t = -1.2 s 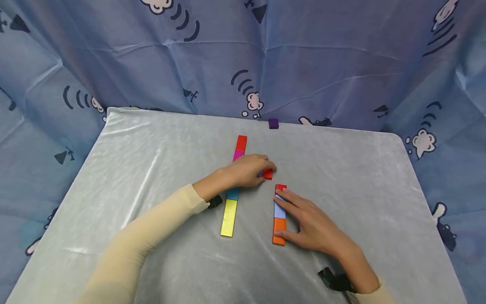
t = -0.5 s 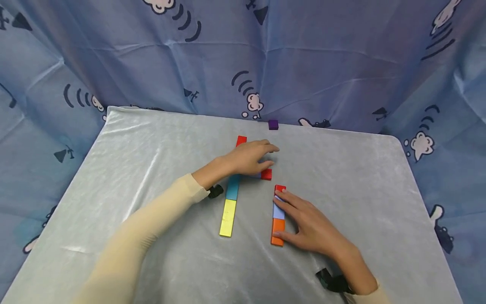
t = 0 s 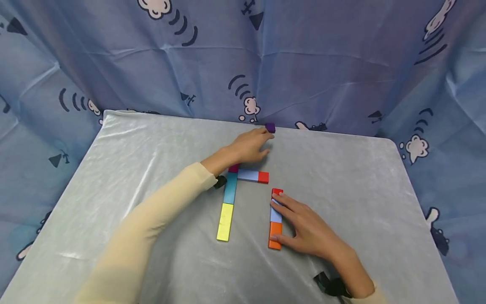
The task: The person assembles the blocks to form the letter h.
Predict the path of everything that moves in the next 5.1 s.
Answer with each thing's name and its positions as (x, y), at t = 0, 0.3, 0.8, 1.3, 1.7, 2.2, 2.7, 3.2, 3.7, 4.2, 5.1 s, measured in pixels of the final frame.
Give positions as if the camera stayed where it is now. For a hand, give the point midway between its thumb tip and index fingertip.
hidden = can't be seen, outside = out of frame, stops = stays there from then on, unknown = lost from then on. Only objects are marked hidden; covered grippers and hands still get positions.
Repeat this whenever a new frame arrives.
small purple block: (270, 127) (270, 127) (270, 127) (269, 135) (267, 142) (266, 150) (273, 164) (277, 179) (276, 182) stops
left hand: (280, 144) (281, 139) (282, 138) (279, 141) (273, 146) (273, 151) (284, 163) (289, 180) (283, 183) (284, 183) (284, 190)

